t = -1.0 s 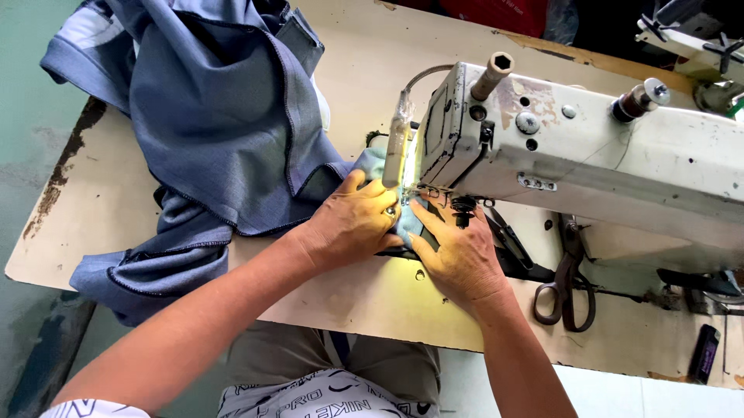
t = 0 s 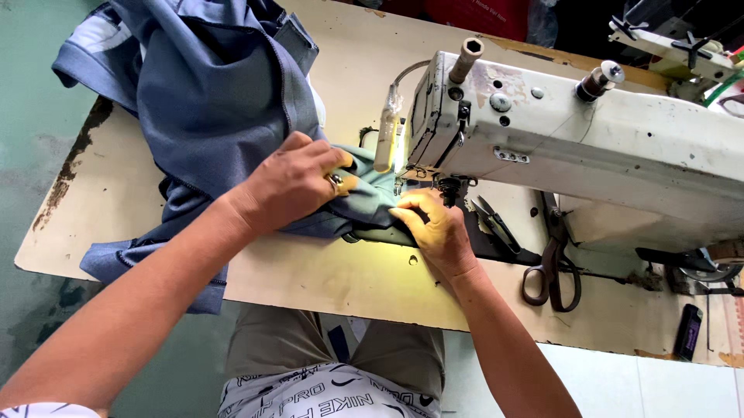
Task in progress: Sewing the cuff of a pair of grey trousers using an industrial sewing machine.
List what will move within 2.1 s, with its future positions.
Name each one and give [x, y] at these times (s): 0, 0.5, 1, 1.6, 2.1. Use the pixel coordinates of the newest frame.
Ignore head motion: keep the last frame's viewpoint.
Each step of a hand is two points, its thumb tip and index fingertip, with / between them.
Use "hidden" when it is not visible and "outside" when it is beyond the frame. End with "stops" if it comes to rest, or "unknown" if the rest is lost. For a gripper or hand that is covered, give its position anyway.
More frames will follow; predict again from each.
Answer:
left hand: [351, 185]/[339, 186] [375, 209]/[354, 192] [388, 207]/[366, 210] [402, 261]/[388, 245] [382, 268]/[365, 233]
right hand: [393, 211]/[400, 207] [410, 204]/[410, 207] [393, 220]/[401, 213] [389, 236]/[402, 244] [382, 246]/[386, 239]

